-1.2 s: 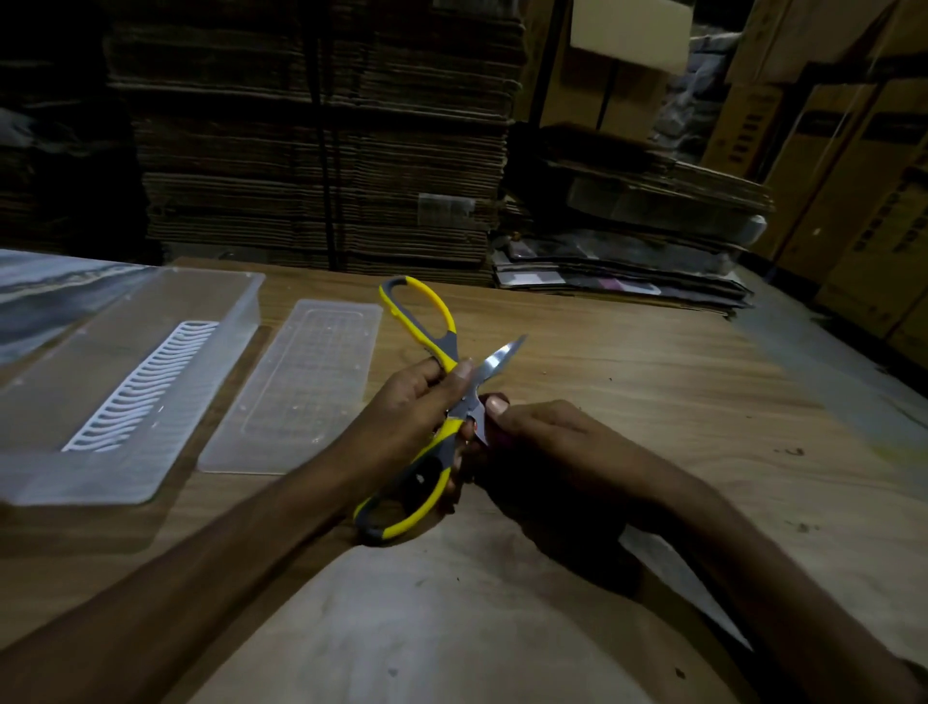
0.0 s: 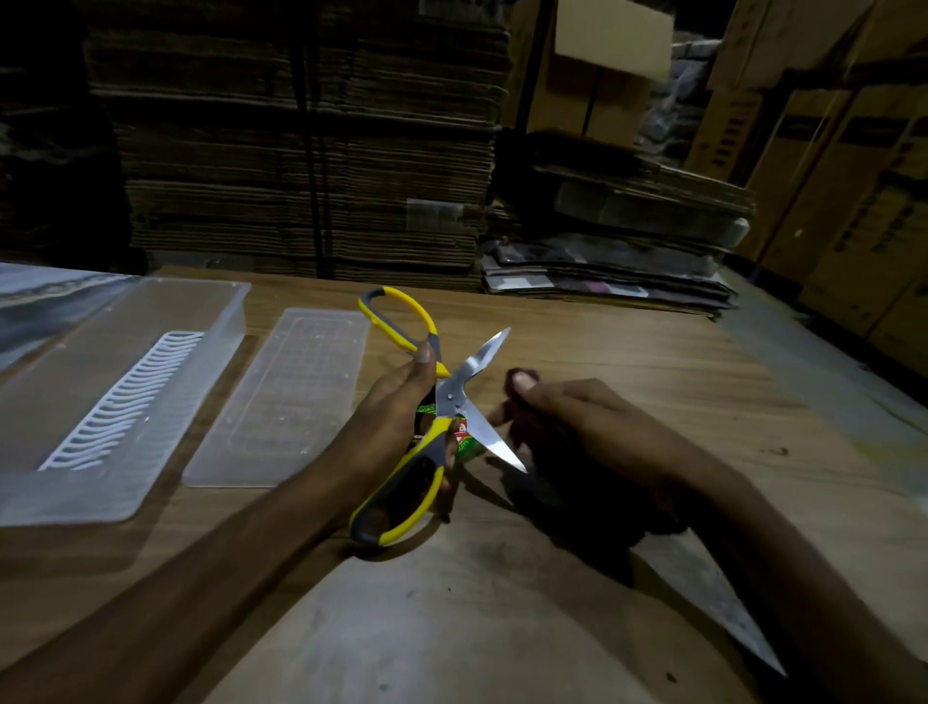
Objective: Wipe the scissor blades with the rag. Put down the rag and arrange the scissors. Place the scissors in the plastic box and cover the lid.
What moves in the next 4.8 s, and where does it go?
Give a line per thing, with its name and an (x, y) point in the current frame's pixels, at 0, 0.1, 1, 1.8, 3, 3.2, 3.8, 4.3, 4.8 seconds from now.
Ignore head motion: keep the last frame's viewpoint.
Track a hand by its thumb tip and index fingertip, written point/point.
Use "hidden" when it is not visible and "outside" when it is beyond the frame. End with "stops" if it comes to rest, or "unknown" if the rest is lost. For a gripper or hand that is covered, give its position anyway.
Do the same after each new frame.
yellow and grey scissors: (442, 411) (442, 411) (398, 383) (416, 375) (535, 452) (541, 462) stops
dark maroon rag: (548, 440) (502, 449) (570, 472) (728, 448) stops
clear plastic box with white insert: (109, 399) (109, 399) (109, 399) (109, 399) (109, 399) (109, 399) (109, 399) (168, 392) (309, 463)
clear plastic lid: (286, 395) (286, 395) (286, 395) (286, 395) (286, 395) (286, 395) (286, 395) (309, 415) (445, 505)
left hand: (434, 345)/(464, 387) (441, 348)/(472, 382) (391, 317)/(418, 367) (416, 348)/(429, 345) (508, 462)/(509, 462) (511, 462)/(508, 481) (252, 393)/(239, 366) (181, 514)/(187, 493) (376, 639)/(328, 569)
right hand: (505, 392)/(502, 449) (473, 408)/(462, 447) (564, 493)/(525, 441) (477, 418)/(441, 430) (558, 458)/(550, 450) (559, 452)/(553, 447) (276, 465)/(286, 434) (274, 525)/(304, 468) (505, 534)/(518, 480)

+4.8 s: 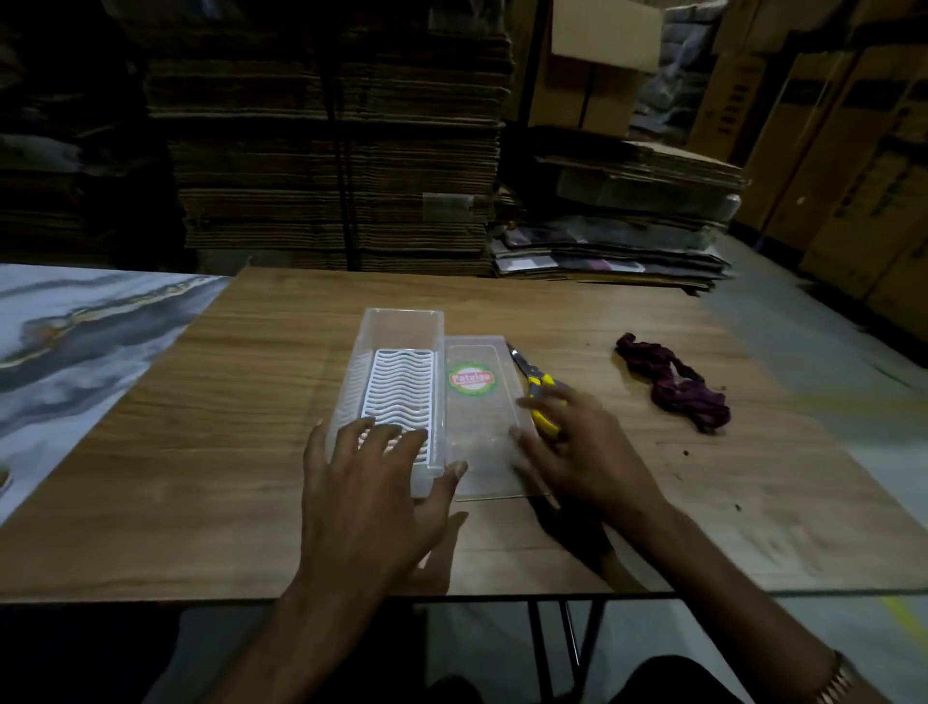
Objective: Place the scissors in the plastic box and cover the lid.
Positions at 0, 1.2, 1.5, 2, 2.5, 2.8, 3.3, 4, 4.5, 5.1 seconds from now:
yellow and grey scissors: (539, 389) (372, 405) (362, 429) (381, 419) stops
clear plastic box with white insert: (394, 395) (392, 401) (392, 397) (395, 399) (395, 400) (395, 400) (397, 397) (406, 404) (410, 408) (412, 409)
clear plastic lid: (481, 414) (481, 407) (481, 407) (481, 404) (494, 403) (459, 356) (386, 371) (395, 387) (402, 391) (402, 391)
left hand: (452, 471)/(419, 445) (411, 489)/(327, 424) (402, 490)/(332, 425) (413, 493)/(337, 432) (400, 483)/(342, 419) (398, 483)/(345, 414) (387, 490)/(314, 407) (372, 455)/(356, 421) (332, 327)/(343, 348) (347, 349)/(361, 369)
right hand: (518, 431)/(526, 403) (370, 383)/(372, 383) (379, 405)/(387, 409) (439, 445)/(503, 407) (464, 443)/(522, 418) (432, 376)/(485, 363) (347, 416)/(392, 392) (453, 430)/(455, 405) (421, 326)/(429, 336) (429, 367)/(437, 386)

